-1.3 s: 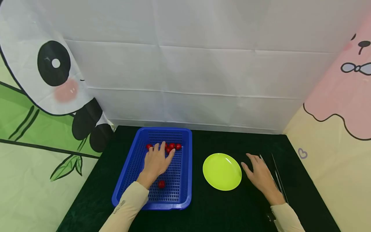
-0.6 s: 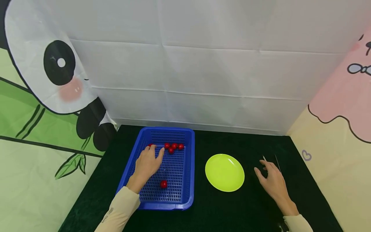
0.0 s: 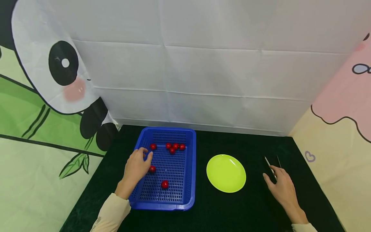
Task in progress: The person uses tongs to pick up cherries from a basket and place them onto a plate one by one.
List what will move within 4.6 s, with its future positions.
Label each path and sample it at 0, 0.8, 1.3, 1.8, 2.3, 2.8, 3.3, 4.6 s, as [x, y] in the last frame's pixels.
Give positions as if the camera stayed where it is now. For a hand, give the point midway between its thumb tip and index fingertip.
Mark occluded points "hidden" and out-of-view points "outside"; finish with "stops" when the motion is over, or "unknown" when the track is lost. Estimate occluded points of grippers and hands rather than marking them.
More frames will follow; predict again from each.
metal tongs: [278, 175] [278, 175] [278, 175] [282, 178] [281, 177] [280, 175] [276, 172] [251, 154]
left hand: [145, 152] [125, 159] [124, 165] stops
right hand: [261, 170] [274, 178] [275, 179] [273, 177] [271, 174] [271, 173] [268, 169] [246, 156]

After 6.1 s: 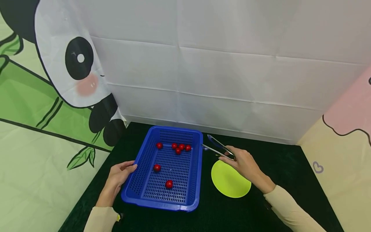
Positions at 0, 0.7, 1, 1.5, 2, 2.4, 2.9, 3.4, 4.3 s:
metal tongs: [224, 153] [208, 157] [201, 162] [194, 169] [189, 174] [185, 178] [183, 180] [183, 181] [191, 174]
red cherry: [169, 184] [169, 184] [169, 184] [169, 184] [169, 184] [169, 184] [169, 184] [169, 184] [172, 174]
right hand: [217, 154] [202, 159] [195, 164] [185, 171] [178, 176] [175, 179] [174, 182] [173, 182] [180, 174]

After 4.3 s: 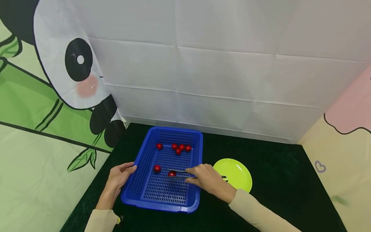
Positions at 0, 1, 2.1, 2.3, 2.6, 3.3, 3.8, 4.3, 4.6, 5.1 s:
metal tongs: [191, 175] [207, 171] [230, 167] [233, 168] [236, 171] [238, 175] [238, 177] [238, 177] [238, 176] [239, 170]
red cherry: [172, 175] [189, 163] [215, 156] [220, 156] [223, 159] [226, 164] [226, 167] [225, 168] stops
right hand: [180, 175] [198, 170] [223, 169] [226, 170] [229, 172] [231, 175] [231, 178] [231, 178] [232, 177] [232, 170]

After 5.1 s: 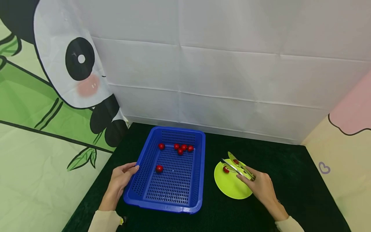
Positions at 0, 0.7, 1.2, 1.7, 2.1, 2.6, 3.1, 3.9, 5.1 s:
metal tongs: [242, 171] [237, 161] [225, 155] [213, 154] [207, 155] [201, 158] [194, 162] [182, 165] [175, 170]
right hand: [235, 170] [229, 161] [217, 157] [209, 156] [202, 156] [194, 158] [185, 161] [173, 165] [166, 170]

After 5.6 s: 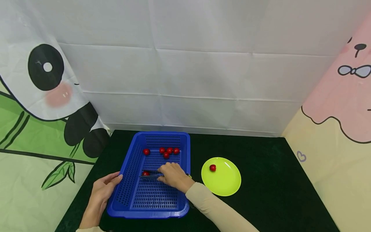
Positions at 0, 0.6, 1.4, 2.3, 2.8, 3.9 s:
metal tongs: [162, 174] [164, 171] [172, 167] [183, 165] [191, 162] [217, 166]
red cherry: [146, 174] [147, 170] [154, 164] [163, 157] [173, 152] [202, 152]
right hand: [153, 175] [154, 170] [163, 168] [175, 165] [185, 163] [212, 168]

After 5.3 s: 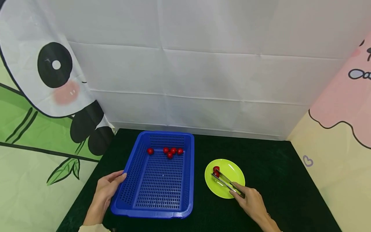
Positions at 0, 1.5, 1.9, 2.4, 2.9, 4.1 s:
metal tongs: [231, 186] [232, 187] [232, 184] [231, 179] [230, 173] [219, 159]
right hand: [225, 186] [226, 187] [226, 185] [225, 180] [224, 173] [213, 158]

